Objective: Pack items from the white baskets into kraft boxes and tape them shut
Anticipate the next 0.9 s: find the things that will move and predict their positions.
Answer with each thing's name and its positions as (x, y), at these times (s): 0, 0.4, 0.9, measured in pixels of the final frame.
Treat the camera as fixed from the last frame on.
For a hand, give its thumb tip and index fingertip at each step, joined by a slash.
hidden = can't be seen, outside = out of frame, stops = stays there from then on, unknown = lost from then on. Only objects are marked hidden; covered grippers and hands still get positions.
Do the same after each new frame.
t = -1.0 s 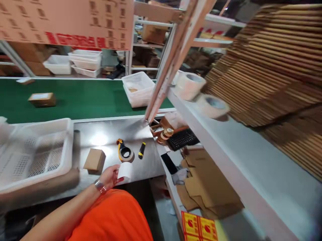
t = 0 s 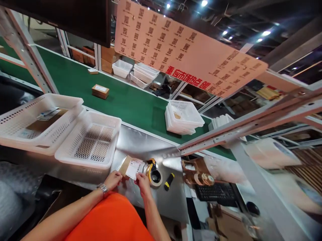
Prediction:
white shipping label: (135, 169) (129, 167) (129, 168)
left hand: (126, 173)/(121, 177) (117, 179)/(118, 176) (125, 180)/(127, 165)

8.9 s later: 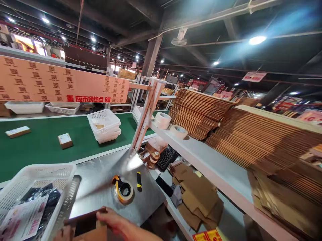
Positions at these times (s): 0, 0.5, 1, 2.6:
yellow tape dispenser: (123, 189) (123, 189) hidden (104, 219)

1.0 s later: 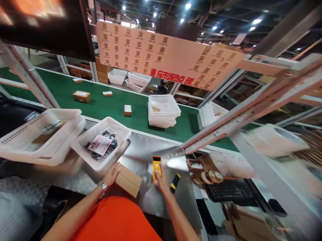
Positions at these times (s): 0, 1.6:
long kraft box: (128, 179) (129, 186)
left hand: (122, 168)/(121, 163) (120, 162)/(119, 167)

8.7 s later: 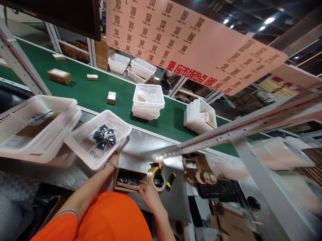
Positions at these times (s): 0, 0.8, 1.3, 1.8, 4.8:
bunch of black bagged parts: (105, 137) (105, 137) (105, 137) (105, 137) (105, 130)
black bagged parts: (128, 181) (132, 178) (131, 183) (132, 183) (128, 173)
left hand: (119, 159)/(121, 154) (128, 179)/(133, 171) (125, 189)/(123, 192) (125, 188)/(125, 190) (105, 133)/(107, 131)

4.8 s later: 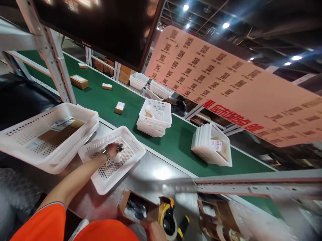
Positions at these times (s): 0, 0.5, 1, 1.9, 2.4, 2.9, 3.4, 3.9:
long kraft box: hidden (138, 207) (134, 205) (132, 203) (134, 200) (133, 203) stops
bunch of black bagged parts: (118, 148) (138, 197) (137, 203) (128, 201) (129, 197) (128, 202) (127, 204) (131, 204)
left hand: (118, 152)/(119, 149) (135, 204)/(137, 196) unknown

